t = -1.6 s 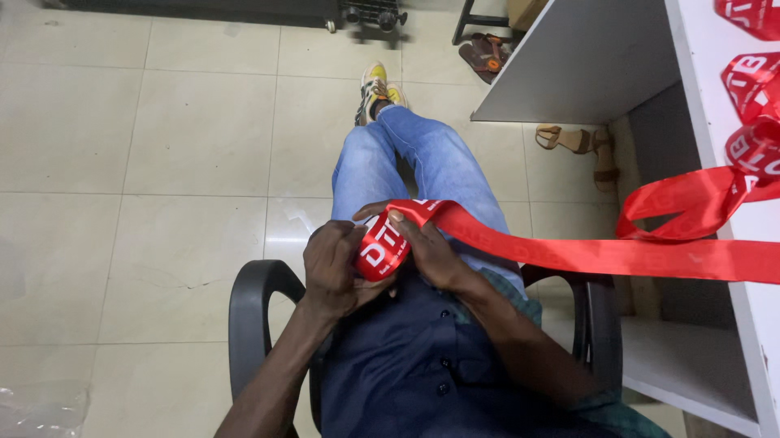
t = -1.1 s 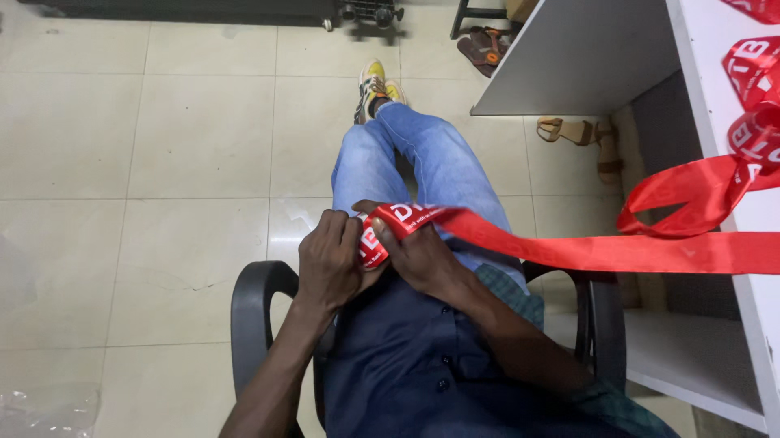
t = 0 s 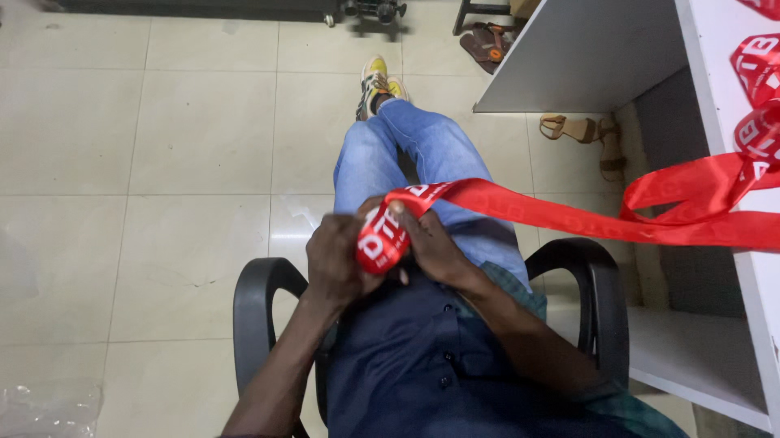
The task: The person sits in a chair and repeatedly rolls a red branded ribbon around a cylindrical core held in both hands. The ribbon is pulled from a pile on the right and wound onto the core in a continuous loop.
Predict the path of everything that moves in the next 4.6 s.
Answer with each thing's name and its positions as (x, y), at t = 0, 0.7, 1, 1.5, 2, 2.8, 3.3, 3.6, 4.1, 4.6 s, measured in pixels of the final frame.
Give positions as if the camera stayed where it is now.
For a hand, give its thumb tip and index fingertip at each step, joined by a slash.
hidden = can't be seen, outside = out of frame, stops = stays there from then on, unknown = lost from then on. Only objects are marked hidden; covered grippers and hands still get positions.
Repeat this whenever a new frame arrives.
red ribbon roll with white core: (381, 241) (381, 246) (377, 235) (379, 238) (380, 224) (381, 226) (375, 227) (376, 247) (376, 236) (381, 246)
long red DTB ribbon: (585, 224) (584, 219) (585, 237) (583, 226) (587, 237) (592, 238) (594, 230) (589, 239) (583, 232) (576, 216)
left hand: (393, 254)/(364, 223) (405, 259)/(367, 222) (393, 239)/(364, 214) (394, 248)/(365, 217) (390, 249)/(390, 228) (391, 254)/(394, 241) (383, 221)/(365, 201) (385, 259)/(364, 223) (379, 228)/(362, 214) (401, 266)/(372, 229)
right hand: (388, 201)/(374, 215) (373, 198)/(354, 227) (359, 214)/(370, 214) (387, 205)/(365, 209) (411, 196)/(384, 171) (402, 200)/(371, 183) (381, 215)/(371, 198) (376, 215)/(357, 210) (367, 229)/(381, 216) (383, 208)/(365, 219)

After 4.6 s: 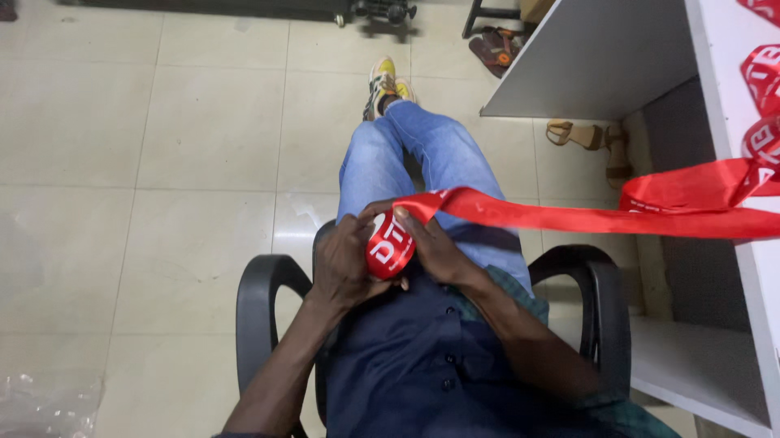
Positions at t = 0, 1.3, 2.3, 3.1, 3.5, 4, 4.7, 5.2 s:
red ribbon roll with white core: (388, 245) (384, 237) (384, 241) (381, 243) (382, 229) (387, 245) (384, 228) (385, 230)
long red DTB ribbon: (585, 220) (585, 243) (581, 227) (579, 220) (582, 226) (581, 207) (578, 204) (585, 212)
left hand: (407, 265)/(379, 227) (400, 241)/(374, 225) (403, 248)/(371, 224) (401, 254)/(369, 231) (391, 241)/(367, 217) (408, 258)/(376, 228) (399, 244)/(375, 206) (395, 249)/(400, 221)
right hand: (391, 206)/(373, 217) (388, 211)/(392, 240) (387, 204)/(362, 214) (385, 202)/(376, 237) (360, 210)/(376, 214) (385, 200)/(369, 220) (395, 198)/(370, 203) (389, 196)/(373, 239)

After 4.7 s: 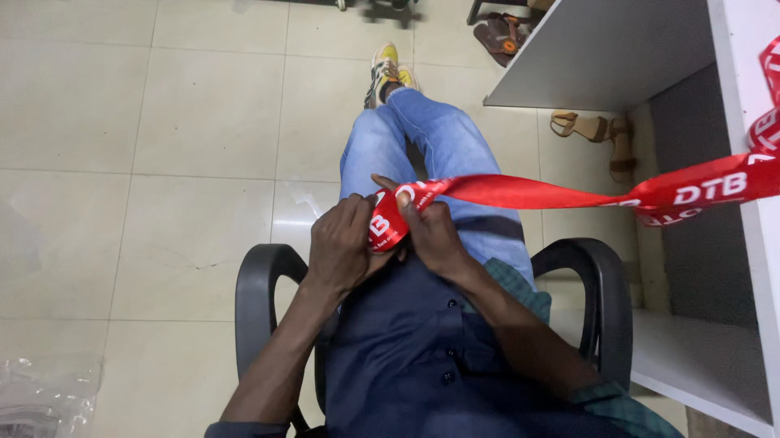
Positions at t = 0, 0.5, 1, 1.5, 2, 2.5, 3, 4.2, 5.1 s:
red ribbon roll with white core: (385, 223) (387, 225) (392, 231) (389, 224) (394, 239) (388, 234) (390, 223) (390, 227) (382, 220)
long red DTB ribbon: (585, 200) (593, 208) (597, 216) (600, 204) (600, 195) (593, 199) stops
left hand: (400, 238)/(376, 200) (396, 244)/(403, 215) (399, 267)/(407, 227) (388, 238)/(375, 203) (401, 250)/(381, 218) (400, 235)/(379, 220) (409, 230)/(379, 204) (411, 239)/(389, 194) (405, 235)/(381, 192)
right hand: (397, 192)/(371, 197) (392, 190)/(374, 235) (395, 190)/(369, 196) (393, 203)/(383, 194) (399, 204)/(375, 229) (374, 201)/(389, 254) (390, 199)/(374, 171) (402, 217)/(391, 185) (404, 206)/(407, 200)

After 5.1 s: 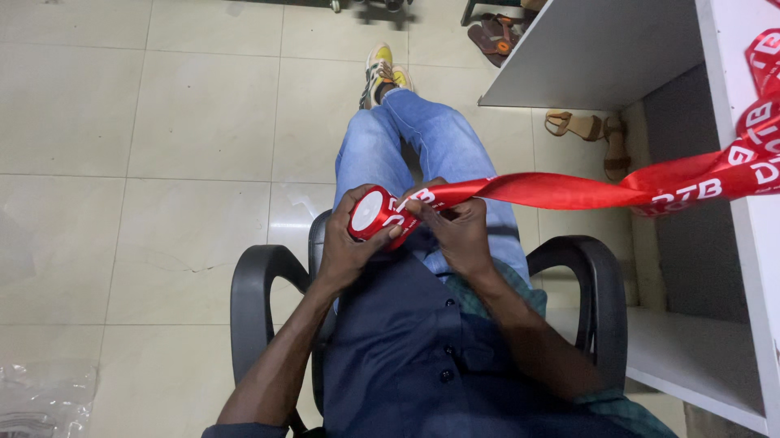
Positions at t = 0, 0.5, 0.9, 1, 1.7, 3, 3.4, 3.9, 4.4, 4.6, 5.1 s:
red ribbon roll with white core: (378, 218) (385, 223) (400, 209) (400, 213) (428, 206) (467, 227) (460, 218) (471, 226) (464, 215) (445, 211) (319, 188)
long red DTB ribbon: (585, 193) (590, 195) (592, 203) (592, 205) (624, 196) (670, 192) (664, 194) (676, 186) (667, 210) (663, 190) (686, 163)
left hand: (401, 232)/(377, 190) (405, 242)/(356, 183) (412, 236)/(384, 191) (418, 233)/(392, 196) (437, 232)/(437, 213) (466, 239)/(448, 208) (462, 212)/(447, 199) (486, 241)/(465, 204) (475, 237)/(481, 213) (443, 232)/(454, 200) (328, 198)/(302, 173)
right hand: (399, 203)/(403, 197) (401, 191)/(390, 187) (412, 191)/(401, 186) (410, 198)/(395, 188) (436, 210)/(429, 181) (469, 184)/(453, 203) (456, 193)/(452, 196) (481, 189)/(461, 203) (480, 197)/(455, 182) (480, 210)/(456, 235) (626, 204)/(651, 137)

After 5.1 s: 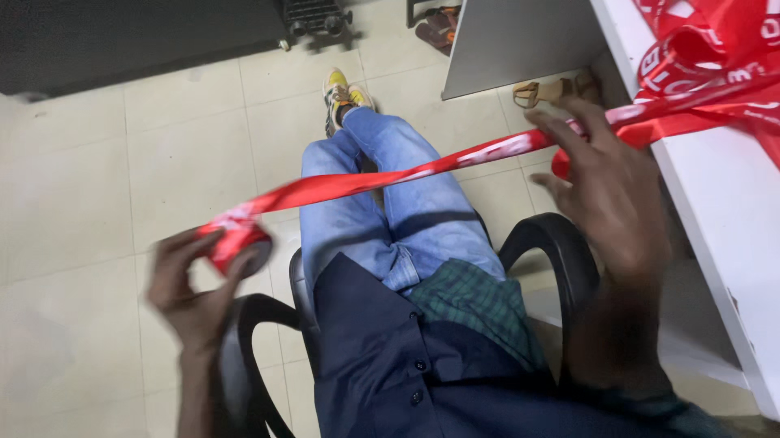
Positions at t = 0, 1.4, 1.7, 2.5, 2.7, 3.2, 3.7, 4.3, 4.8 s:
red ribbon roll with white core: (238, 243) (59, 128) (25, 121) (269, 234) (288, 242) (308, 244) (316, 255) (326, 249) (331, 237)
long red DTB ribbon: (567, 131) (507, 95) (513, 169) (540, 189) (543, 186) (541, 190) stops
left hand: (250, 250)/(216, 236) (54, 118)/outside (8, 103)/outside (285, 268)/(237, 227) (299, 278)/(269, 243) (315, 265)/(322, 250) (328, 279)/(288, 273) (339, 249)/(312, 223) (349, 224)/(306, 211)
right hand: (537, 181)/(535, 112) (382, 20)/(386, 7) (436, 166)/(439, 161) (336, 278)/(258, 256) (361, 248)/(263, 175) (320, 204)/(291, 167) (322, 208)/(278, 214) (330, 214)/(309, 214) (343, 204)/(337, 203)

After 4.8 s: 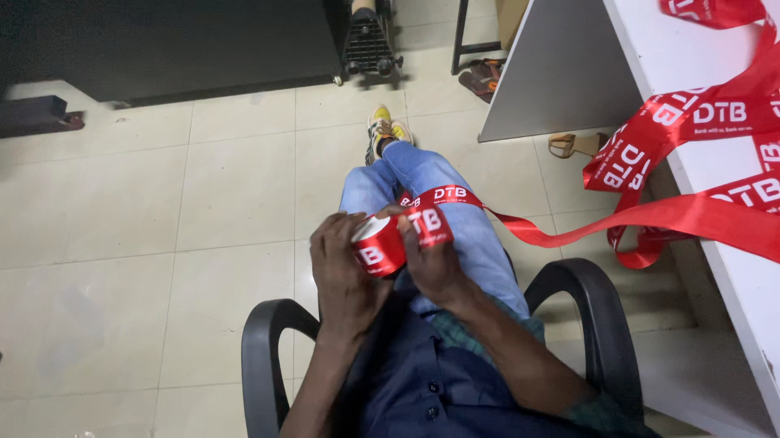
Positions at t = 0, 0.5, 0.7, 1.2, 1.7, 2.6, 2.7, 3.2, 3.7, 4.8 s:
red ribbon roll with white core: (379, 246) (384, 258) (381, 261) (378, 263) (389, 266) (385, 256) (390, 254) (390, 274) (386, 264) (385, 269)
long red DTB ribbon: (585, 230) (586, 224) (586, 225) (596, 223) (601, 225) (593, 226) (593, 225) (595, 229) (592, 223) (582, 222)
left hand: (396, 236)/(363, 218) (407, 279)/(363, 248) (399, 276)/(396, 261) (394, 293)/(394, 272) (401, 276)/(382, 261) (405, 259)/(374, 236) (396, 262)/(373, 239) (397, 299)/(371, 265) (385, 283)/(369, 255) (406, 279)/(375, 249)
right hand: (394, 218)/(387, 217) (390, 225)/(362, 227) (392, 227)/(369, 225) (383, 226)/(355, 225) (398, 224)/(362, 225) (400, 228)/(381, 221) (375, 241)/(371, 239) (387, 233)/(376, 230) (373, 240)/(370, 228) (376, 233)/(360, 239)

